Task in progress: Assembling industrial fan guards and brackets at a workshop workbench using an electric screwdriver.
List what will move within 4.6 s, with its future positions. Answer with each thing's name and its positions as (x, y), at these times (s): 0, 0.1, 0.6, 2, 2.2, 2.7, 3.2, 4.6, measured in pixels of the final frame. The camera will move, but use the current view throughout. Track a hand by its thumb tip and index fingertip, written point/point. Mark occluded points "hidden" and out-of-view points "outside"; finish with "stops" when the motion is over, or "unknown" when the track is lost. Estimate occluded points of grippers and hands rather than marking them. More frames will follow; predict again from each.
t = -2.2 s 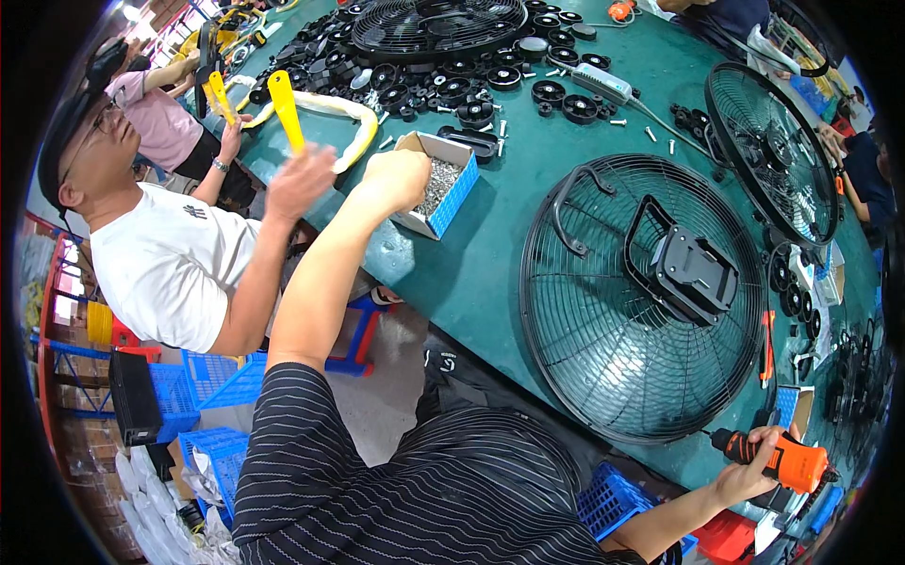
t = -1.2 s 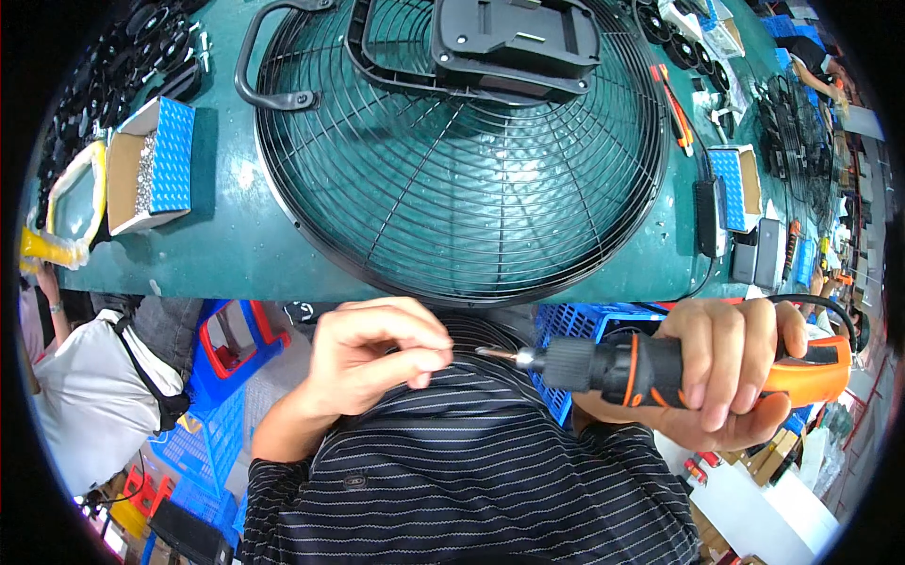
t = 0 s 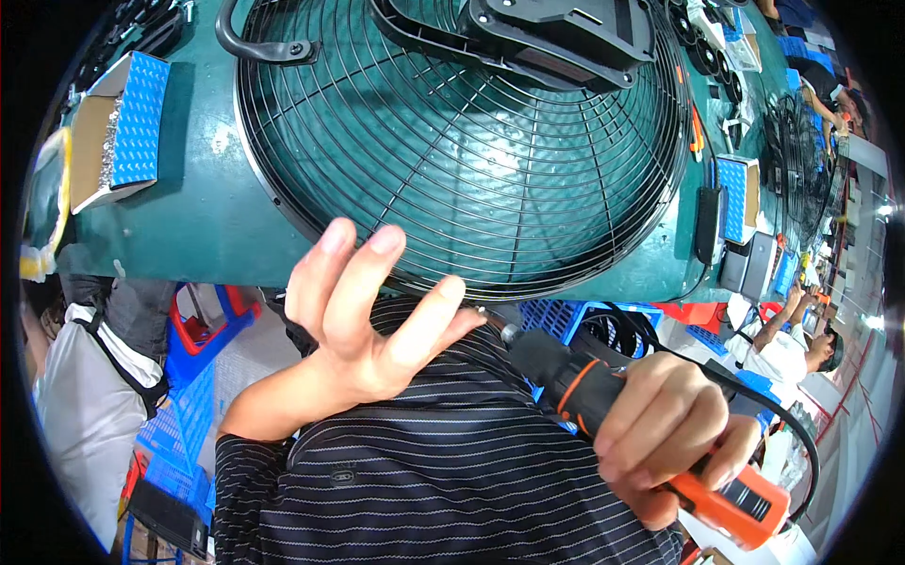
orange and black electric screwdriver: (636, 431) (639, 429) (621, 409) (579, 452) (582, 438) (766, 350) (725, 298) (736, 271)
black wire fan guard with bracket and handle: (464, 99) (464, 99) (448, 115) (443, 117) (439, 115) (484, 64) (512, 68) (461, 68)
small silver screw: (481, 309) (478, 302) (459, 288) hidden hidden hidden hidden hidden
left hand: (466, 320)/(447, 288) (475, 313)/(445, 270) (453, 300)/(418, 222) (436, 300)/(434, 237) (430, 294)/(429, 227) (326, 272)/(344, 169) (453, 284)/(416, 213) (122, 129)/(128, 117)
right hand: (652, 514)/(723, 464) (624, 517)/(705, 467) (605, 519)/(691, 461) (537, 485)/(627, 486) (553, 510)/(564, 513) (756, 353)/(785, 323) (699, 260)/(739, 255) (737, 250)/(759, 227)

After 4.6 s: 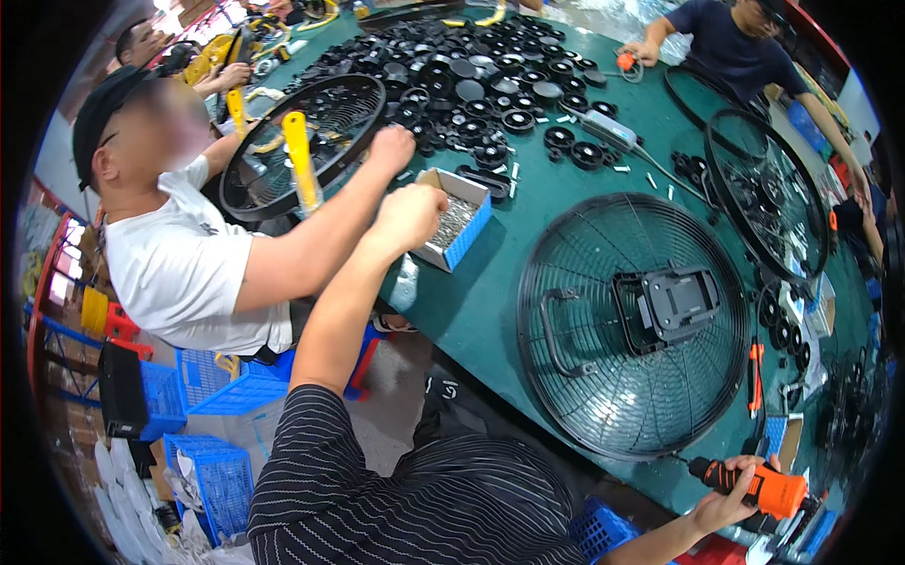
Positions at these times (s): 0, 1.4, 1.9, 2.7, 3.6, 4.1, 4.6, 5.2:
orange and black electric screwdriver: (749, 484) (675, 502) (660, 474) (625, 459) (740, 496) (748, 484) (746, 507) (675, 508)
small silver screw: hidden (557, 472) (594, 412) (575, 405) hidden hidden hidden hidden
left hand: (433, 213)/(438, 210) (546, 476)/(566, 462) (571, 439)/(573, 422) (562, 426)/(572, 374) (585, 468)/(605, 438) (430, 219)/(427, 209) (444, 210)/(452, 202) (549, 462)/(574, 455)
right hand: (752, 466)/(774, 452) (709, 530)/(742, 485) (641, 519)/(699, 469) (583, 503)/(634, 452) (742, 473)/(762, 467) (751, 459)/(772, 449) (757, 494)/(783, 473) (716, 542)/(751, 497)

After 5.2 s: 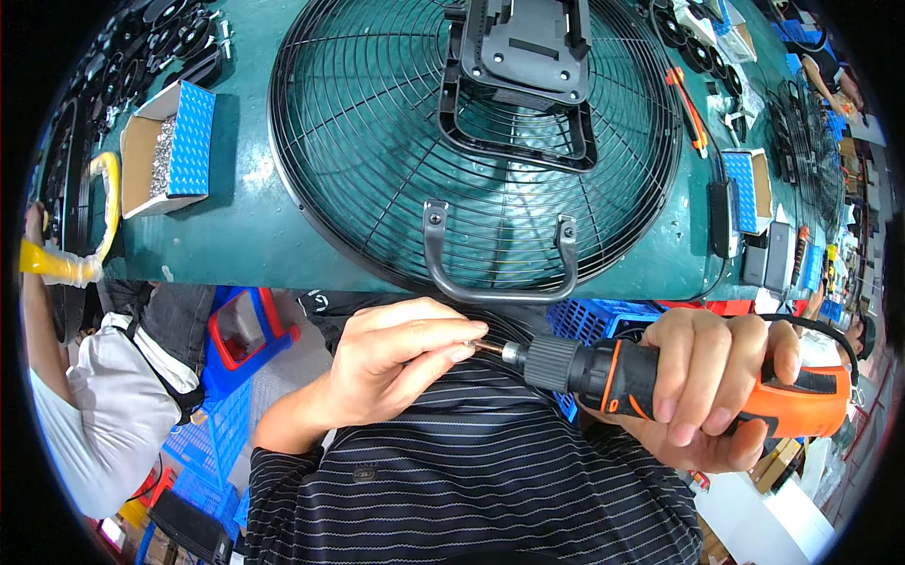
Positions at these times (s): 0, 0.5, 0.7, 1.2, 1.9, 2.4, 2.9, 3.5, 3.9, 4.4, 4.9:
orange and black electric screwdriver: (679, 384) (638, 415) (623, 410) (564, 399) (584, 409) (539, 417) (565, 427) (563, 434) (559, 428) (736, 370) (740, 367)
black wire fan guard with bracket and handle: (474, 113) (474, 113) (474, 113) (474, 113) (474, 113) (445, 138) (461, 133) (469, 128) (477, 131) (480, 107) (480, 107)
small silver screw: (471, 343) (467, 309) (455, 302) (425, 287) (419, 294) (409, 296) (409, 302) (407, 305) (408, 307) hidden hidden
left hand: (460, 347)/(484, 325) (463, 326)/(415, 304) (466, 308)/(407, 281) (438, 303)/(386, 247) (411, 316)/(407, 211) (423, 309)/(446, 222) (446, 313)/(465, 234) (447, 309)/(466, 231) (447, 313)/(464, 235) (430, 337)/(460, 307) (425, 314)/(423, 300)
right hand: (760, 444)/(800, 356) (628, 506)/(707, 446) (604, 499)/(681, 439) (530, 484)/(591, 445) (545, 494)/(552, 471) (511, 490)/(495, 485) (564, 485)/(557, 470) (540, 488)/(541, 481) (551, 470)/(550, 465) (813, 428)/(797, 363) (772, 397)/(707, 344)

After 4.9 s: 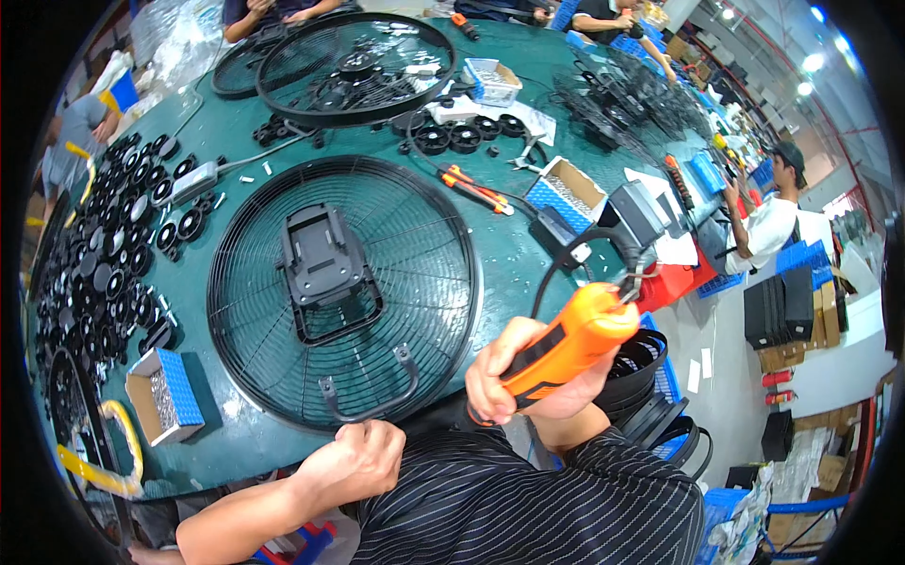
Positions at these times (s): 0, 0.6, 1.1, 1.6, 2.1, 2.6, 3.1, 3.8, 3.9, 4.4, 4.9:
orange and black electric screwdriver: (554, 353) (496, 404) (381, 440) (411, 435) (377, 455) (451, 461) (316, 464) (456, 458) (463, 450) (508, 380) (528, 347)
black wire fan guard with bracket and handle: (344, 292) (344, 292) (353, 332) (353, 288) (357, 322) (357, 330) (357, 317) (354, 323) (350, 328) (341, 307) (341, 307)
small silver screw: hidden (413, 426) (362, 437) (364, 435) (366, 434) (392, 428) (391, 427) (390, 426) (393, 427) (390, 430) hidden
left hand: (375, 452)/(368, 444) (377, 449)/(374, 444) (376, 443)/(321, 403) (394, 429)/(342, 387) (378, 438)/(331, 397) (380, 439)/(332, 400) (367, 438)/(327, 398) (375, 434)/(332, 396) (371, 437)/(329, 398) (382, 467)/(386, 441) (369, 463)/(366, 443)
right hand: (634, 338)/(492, 364) (500, 446)/(490, 351) (400, 488)/(365, 406) (422, 443)/(394, 390) (385, 493)/(369, 448) (459, 501)/(475, 467) (348, 510)/(300, 476) (469, 492)/(487, 444) (481, 487)/(497, 435) (548, 372)/(528, 315) (601, 341)/(481, 333)

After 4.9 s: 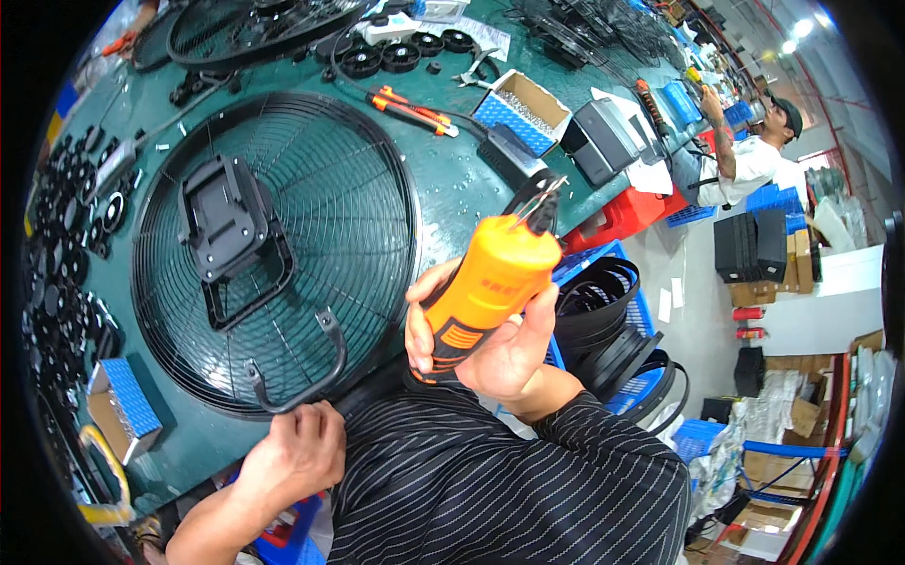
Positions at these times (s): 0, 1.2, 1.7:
orange and black electric screwdriver: (478, 299) (519, 239) (525, 241)
left hand: (321, 437)/(314, 415) (393, 25)/(402, 15) (412, 8)/outside
right hand: (574, 291)/(417, 283) (571, 223)/(506, 225) (569, 247)/(483, 258)

